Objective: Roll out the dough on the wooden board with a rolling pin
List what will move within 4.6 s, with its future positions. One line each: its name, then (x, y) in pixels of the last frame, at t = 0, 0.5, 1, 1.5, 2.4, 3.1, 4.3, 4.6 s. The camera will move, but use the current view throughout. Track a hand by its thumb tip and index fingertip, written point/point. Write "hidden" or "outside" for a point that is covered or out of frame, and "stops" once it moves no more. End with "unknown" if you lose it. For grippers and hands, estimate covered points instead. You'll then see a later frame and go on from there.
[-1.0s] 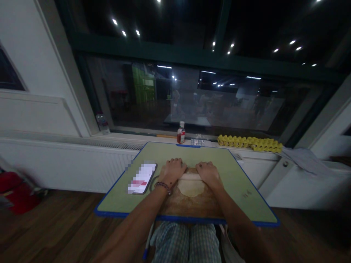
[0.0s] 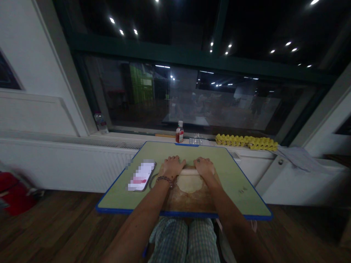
left hand: (185, 161)/(179, 161) (182, 157)/(178, 158) (183, 160)/(179, 161) (186, 171)/(186, 169) (182, 163)/(181, 156) (182, 159)/(178, 160) (182, 167)/(181, 167) (182, 168)/(181, 167)

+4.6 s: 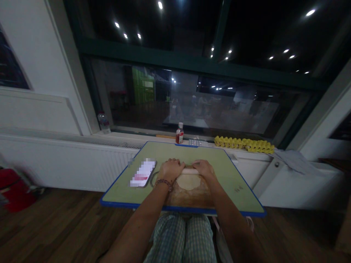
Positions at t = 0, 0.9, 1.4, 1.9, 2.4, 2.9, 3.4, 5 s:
wooden rolling pin: (190, 171) (190, 171) (190, 172) (190, 176) (190, 179) (189, 177) (189, 180) (189, 180)
left hand: (181, 167)/(180, 167) (182, 166)/(181, 167) (182, 167)/(181, 167) (184, 174)/(184, 170) (181, 182)/(182, 173) (179, 171)/(177, 165) (177, 165)/(176, 161) (177, 169)/(179, 163)
right hand: (193, 165)/(192, 165) (192, 164)/(192, 166) (195, 160)/(195, 166) (197, 172)/(197, 168) (204, 171)/(202, 167) (202, 172)/(199, 168) (205, 166)/(204, 164) (201, 171)/(202, 165)

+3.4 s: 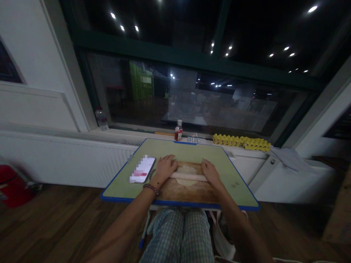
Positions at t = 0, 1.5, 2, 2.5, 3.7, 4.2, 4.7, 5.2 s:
wooden rolling pin: (188, 177) (187, 176) (187, 173) (186, 172) (188, 176) (187, 171) (187, 169) (186, 168)
left hand: (175, 162)/(175, 158) (176, 166)/(177, 160) (175, 159)/(173, 155) (175, 158)/(172, 158) (178, 164)/(176, 162) (177, 156)/(175, 156) (177, 152)/(175, 154) (178, 150)/(176, 152)
right hand: (203, 163)/(202, 161) (199, 168)/(200, 162) (199, 161)/(202, 158) (198, 161)/(200, 161) (198, 167)/(198, 164) (198, 157)/(200, 158) (199, 152)/(200, 154) (198, 150)/(198, 152)

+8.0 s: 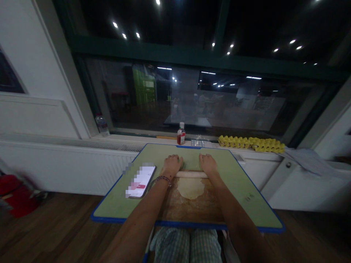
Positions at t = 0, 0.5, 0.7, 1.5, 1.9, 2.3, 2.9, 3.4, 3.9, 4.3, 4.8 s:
wooden rolling pin: (191, 174) (192, 179) (192, 183) (192, 176) (193, 182) (193, 183) (192, 191) (193, 182) (193, 187) (193, 188) (193, 183)
left hand: (181, 158)/(179, 161) (183, 168)/(181, 167) (185, 175)/(183, 171) (183, 164)/(182, 162) (186, 174)/(184, 171) (187, 178)/(185, 171) (192, 196)/(186, 177) (187, 174)/(182, 168) (188, 184)/(186, 175) (187, 183)/(186, 175) (187, 175)/(187, 170)
right hand: (200, 156)/(201, 159) (203, 167)/(202, 165) (203, 175)/(201, 171) (202, 166)/(201, 163) (203, 176)/(199, 172) (202, 176)/(201, 169) (206, 189)/(201, 179) (202, 174)/(201, 167) (204, 183)/(200, 175) (204, 184)/(200, 176) (202, 176)/(200, 170)

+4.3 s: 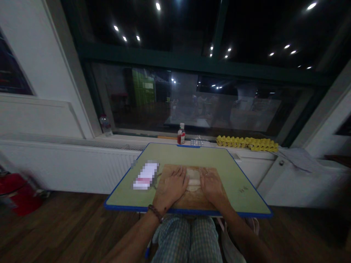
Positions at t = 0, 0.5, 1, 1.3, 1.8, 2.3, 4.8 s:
left hand: (187, 177)/(187, 170) (188, 170)/(187, 166) (189, 184)/(191, 176) (188, 170)/(189, 166) (188, 183)/(190, 175) (188, 172)/(188, 168) unknown
right hand: (203, 178)/(199, 171) (201, 171)/(199, 166) (203, 186)/(200, 175) (200, 172)/(199, 167) (203, 185)/(200, 175) (200, 173)/(199, 169) unknown

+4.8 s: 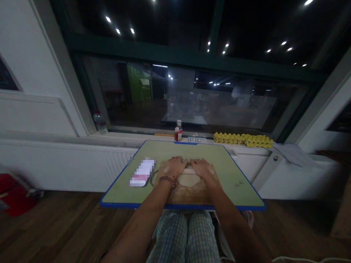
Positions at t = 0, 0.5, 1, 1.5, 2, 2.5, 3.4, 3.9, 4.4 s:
wooden rolling pin: hidden (188, 172) (189, 170) (189, 168) (188, 166) (189, 168) (188, 183) (209, 166) (212, 169)

